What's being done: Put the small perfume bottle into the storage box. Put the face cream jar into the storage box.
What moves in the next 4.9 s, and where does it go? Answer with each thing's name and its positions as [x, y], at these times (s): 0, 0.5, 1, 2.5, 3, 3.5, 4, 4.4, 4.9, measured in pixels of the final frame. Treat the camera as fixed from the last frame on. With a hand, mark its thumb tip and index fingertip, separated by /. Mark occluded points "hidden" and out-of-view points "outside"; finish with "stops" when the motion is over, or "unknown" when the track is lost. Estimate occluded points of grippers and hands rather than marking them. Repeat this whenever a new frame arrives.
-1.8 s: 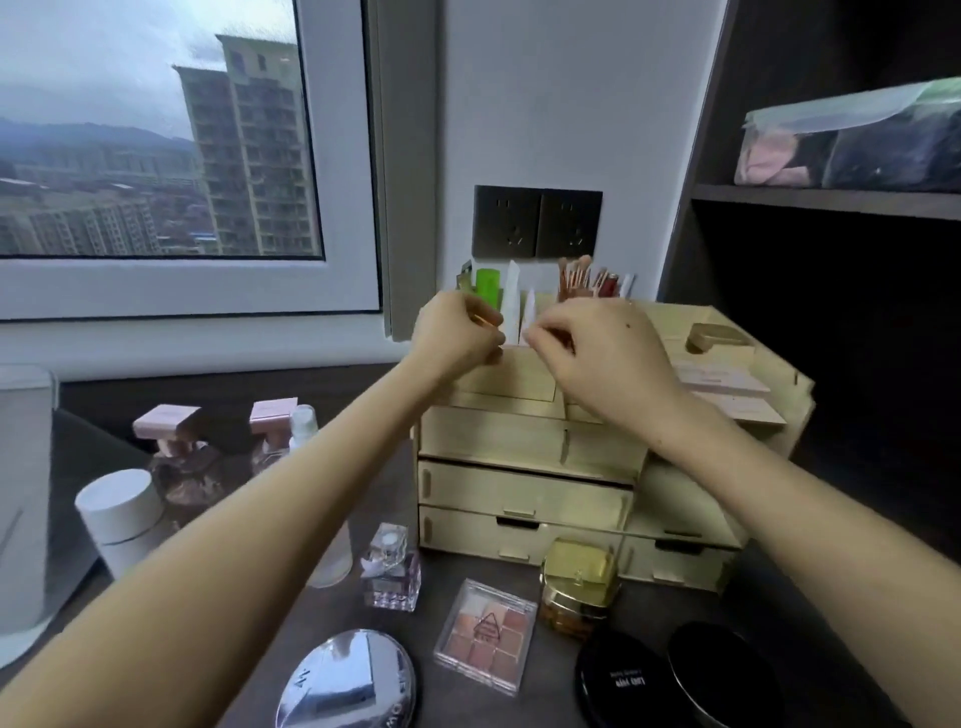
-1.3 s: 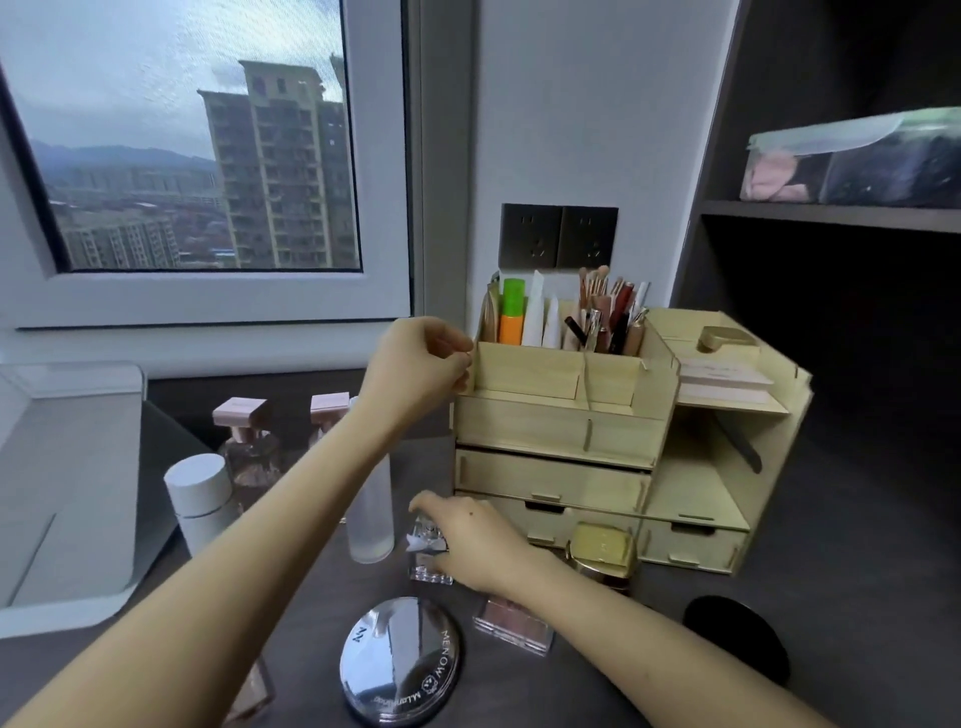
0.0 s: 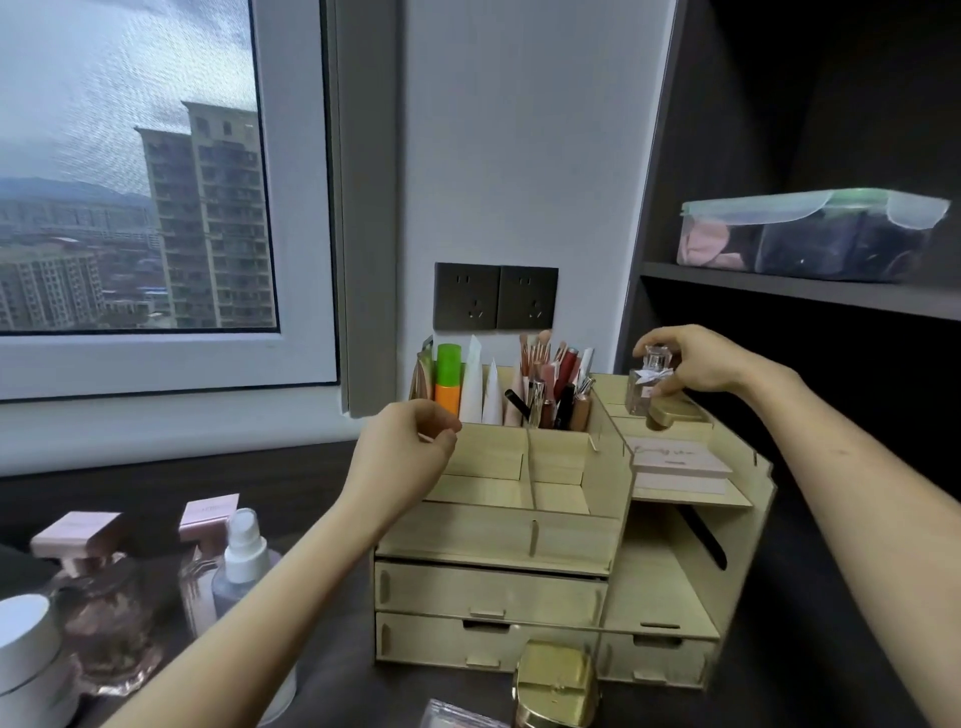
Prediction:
amber face cream jar with gold lid: [556, 687] [556, 687] [551, 704] [629, 370] [627, 376] [628, 374] [625, 373] [636, 350] [626, 348]
left hand: [452, 426]/[465, 426] [447, 425]/[460, 425] [407, 495]/[424, 490] [393, 472]/[412, 473] [392, 471]/[410, 468] [392, 470]/[409, 470] [497, 406]/[504, 401] [658, 348]/[620, 306] [651, 333]/[608, 342]
right hand: [650, 398]/[631, 357] [657, 374]/[645, 317] [550, 727]/[514, 650] [627, 379]/[627, 322] [617, 384]/[599, 339] [619, 385]/[591, 339] [619, 379]/[599, 334] [636, 371]/[626, 283] [672, 347]/[663, 306]

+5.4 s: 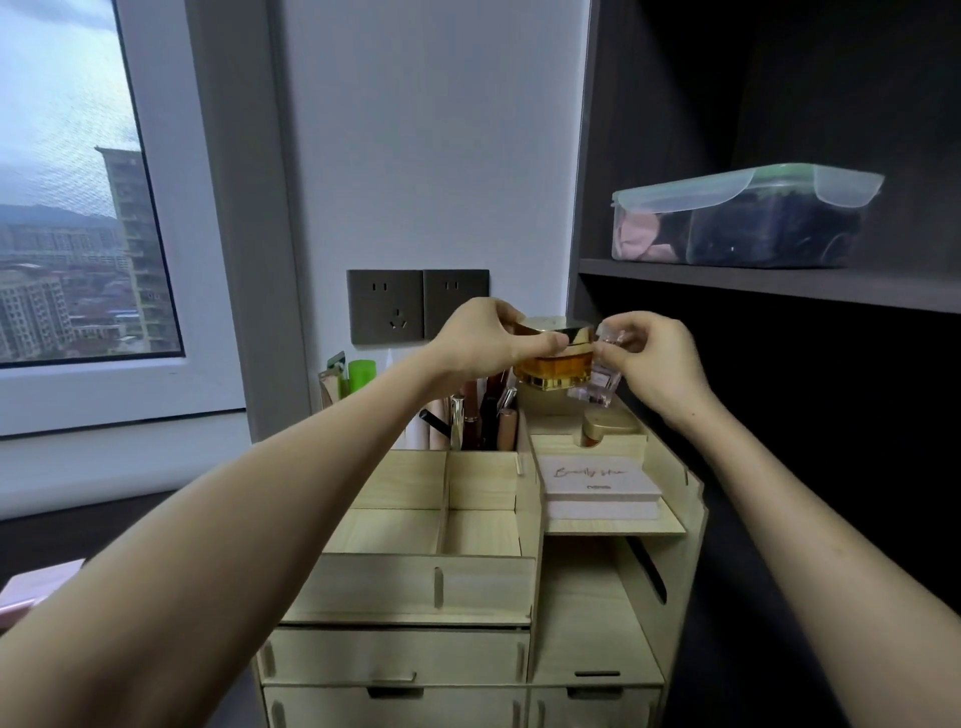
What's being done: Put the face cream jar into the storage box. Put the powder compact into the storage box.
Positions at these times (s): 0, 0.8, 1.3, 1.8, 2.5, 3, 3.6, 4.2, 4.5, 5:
small glass perfume bottle with bow: [599, 375] [644, 346] [625, 361] [597, 360] [562, 413] stops
amber face cream jar with gold lid: [553, 356] [573, 385] [556, 403] [554, 406] [533, 399] stops
round silver mirrored compact: outside outside outside outside outside outside outside outside outside [613, 704]
left hand: [567, 338]/[533, 332] [598, 376]/[557, 352] [564, 394]/[535, 373] [555, 395]/[532, 359] [476, 359]/[489, 329] [436, 345]/[453, 316] outside outside outside outside/[415, 715]
right hand: [594, 342]/[600, 321] [647, 314]/[664, 296] [627, 328]/[636, 310] [600, 326]/[608, 303] [545, 396]/[546, 370] [575, 317]/[568, 328] outside outside outside [645, 710]/[676, 685]

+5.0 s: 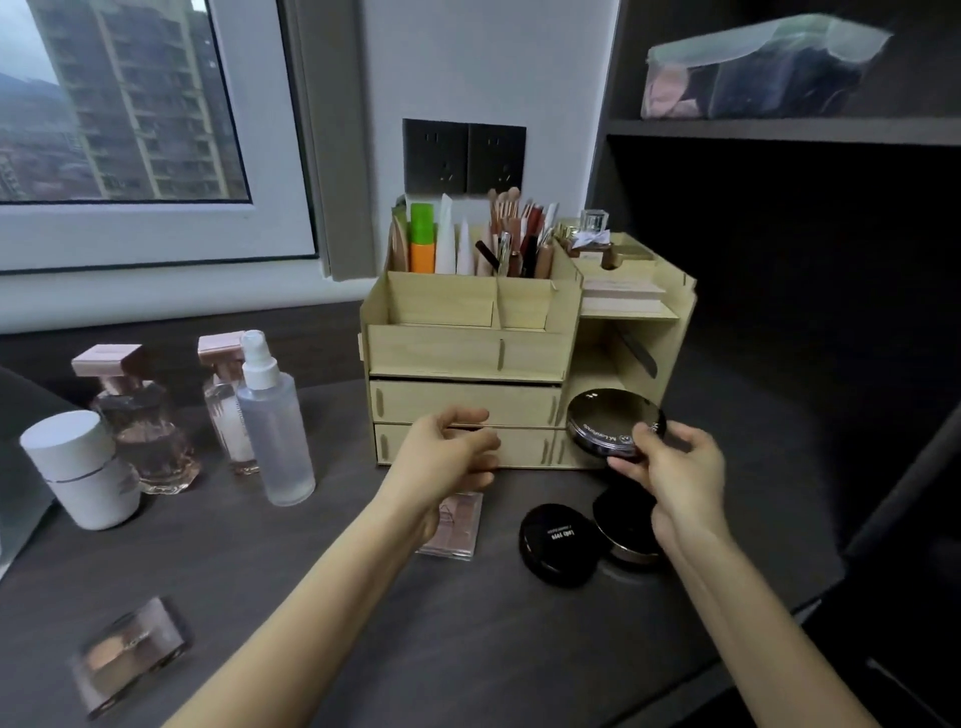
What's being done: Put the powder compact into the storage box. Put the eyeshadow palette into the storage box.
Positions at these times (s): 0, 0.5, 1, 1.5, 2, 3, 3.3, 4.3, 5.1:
round silver mirrored compact: [616, 423] [599, 406] [597, 415] stops
round black compact with gold rim: [629, 524] [629, 524] [631, 523] [601, 399] [594, 389] [603, 391] stops
round black compact with white lettering: [560, 543] [560, 543] [560, 543] [560, 543] [560, 543] [613, 383] [603, 366] stops
clear square pink eyeshadow palette: [453, 525] [453, 525] [453, 525] [453, 525] [453, 525] [453, 525] [453, 525] [430, 525] [500, 448]
small brown eyeshadow palette: [129, 653] [129, 653] [129, 653] [129, 653] [129, 653] [129, 653] [129, 653] [129, 653] [355, 517]
left hand: [494, 430]/[494, 416] [442, 433]/[447, 417] [428, 464]/[435, 453] [443, 462]/[453, 457] [441, 458]/[452, 455] [436, 462]/[451, 458] [422, 474]/[439, 468] [369, 532]/[368, 504] [398, 531]/[377, 512]
right hand: [637, 425]/[657, 420] [601, 415]/[632, 411] [613, 566]/[602, 499] [585, 418]/[596, 377] [586, 423]/[592, 394] [592, 395]/[614, 360] [580, 377]/[599, 345] [407, 557]/[423, 500] [485, 491]/[486, 421]

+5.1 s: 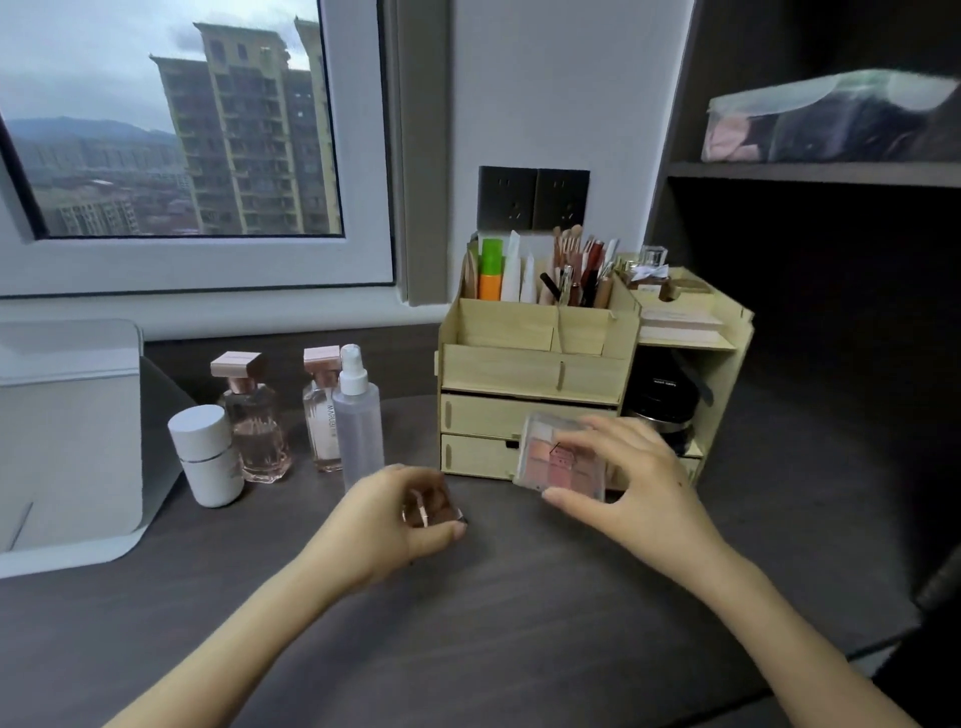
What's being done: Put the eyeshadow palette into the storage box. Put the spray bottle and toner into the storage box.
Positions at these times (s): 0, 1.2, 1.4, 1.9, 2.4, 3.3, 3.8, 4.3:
clear square pink eyeshadow palette: [560, 458] [684, 311] [679, 318] stops
small brown eyeshadow palette: [431, 507] [651, 276] [685, 285] [684, 303] [669, 299] stops
frosted spray bottle with white nozzle: [357, 420] [357, 420] [357, 420] [357, 420] [357, 420] [357, 420] [363, 423] [504, 241]
left hand: [465, 526]/[447, 507] [675, 287]/[656, 267] [712, 293]/[692, 277] [685, 269]/[675, 273] [592, 268]/[600, 273] [286, 424]/[308, 414] [271, 429]/[278, 415] [323, 417]/[314, 391]
right hand: [546, 495]/[548, 433] [694, 293]/[676, 274] [755, 257]/[733, 251] [699, 324]/[697, 291] [685, 317]/[682, 282] [387, 441]/[401, 398] [341, 412]/[378, 379] [483, 229]/[523, 207]

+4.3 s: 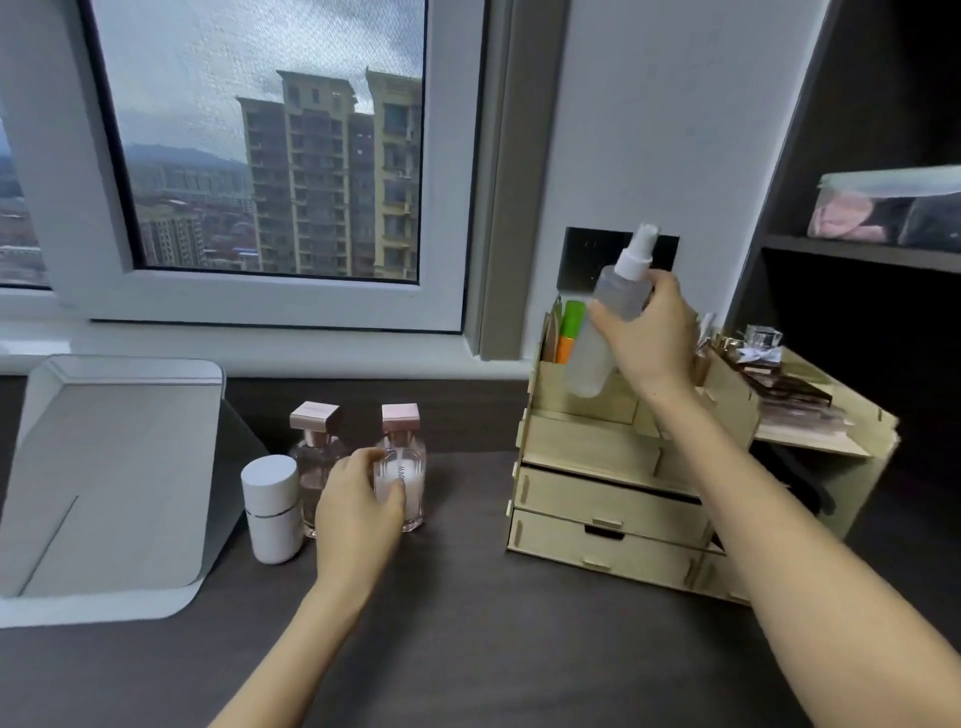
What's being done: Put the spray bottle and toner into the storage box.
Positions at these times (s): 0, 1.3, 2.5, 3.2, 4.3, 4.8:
frosted spray bottle with white nozzle: [610, 314] [617, 288] stops
pink-capped bottle of white lotion: [401, 467] [434, 469] [608, 363] [629, 317] stops
pink-capped clear toner bottle: [317, 462] [317, 462] [317, 462] [326, 474] [546, 347] [608, 355]
left hand: [397, 481]/[388, 451] [457, 494]/[431, 471] [493, 375]/[503, 374] [353, 452]/[337, 398] [525, 377]/[530, 343] [598, 372]/[582, 347]
right hand: [587, 299]/[629, 278] [433, 480]/[439, 424] [609, 361]/[608, 348] [483, 405]/[476, 384] [527, 374]/[550, 313] [594, 377]/[614, 325]

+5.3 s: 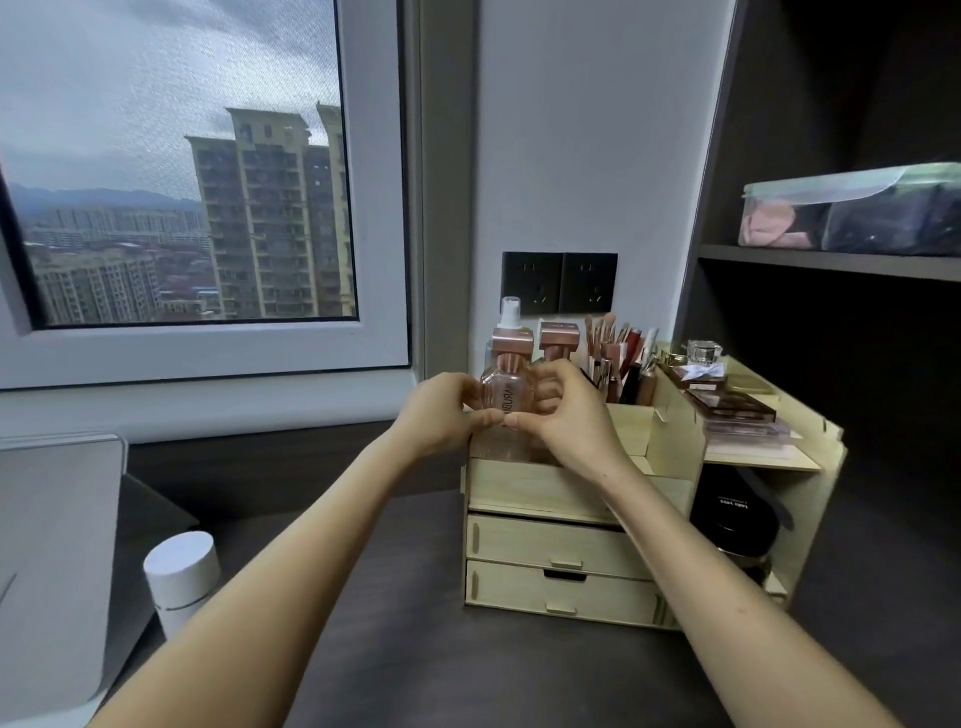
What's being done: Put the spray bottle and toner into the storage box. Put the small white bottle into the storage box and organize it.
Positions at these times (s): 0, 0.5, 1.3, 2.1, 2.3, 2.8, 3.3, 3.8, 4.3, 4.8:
pink-capped bottle of white lotion: [557, 360] [556, 396] [568, 407] [570, 400] [566, 396] [559, 391] [558, 330] [558, 330] hidden hidden
pink-capped clear toner bottle: [508, 396] [506, 396] [505, 397] [504, 396] [505, 396] [523, 396] [563, 401] [566, 399] [553, 398] [553, 398]
small white bottle: [183, 582] [183, 582] [183, 582] [183, 582] [183, 582] [183, 582] [183, 582] [183, 582] [183, 582] [177, 613]
left hand: [503, 411]/[485, 394] [501, 412]/[489, 398] [502, 413]/[490, 399] [504, 416]/[488, 389] [506, 414]/[488, 392] [516, 418]/[503, 394] [564, 411]/[536, 392] [558, 407]/[534, 393] [369, 452]/[350, 424] [230, 583]/[225, 528]
right hand: [499, 416]/[527, 370] [567, 377]/[591, 333] [567, 411]/[563, 374] [565, 390]/[566, 357] [564, 383]/[564, 356] [555, 385]/[558, 350] [558, 395]/[574, 356] [557, 393]/[570, 358] [472, 451]/[470, 428] [348, 571]/[350, 548]

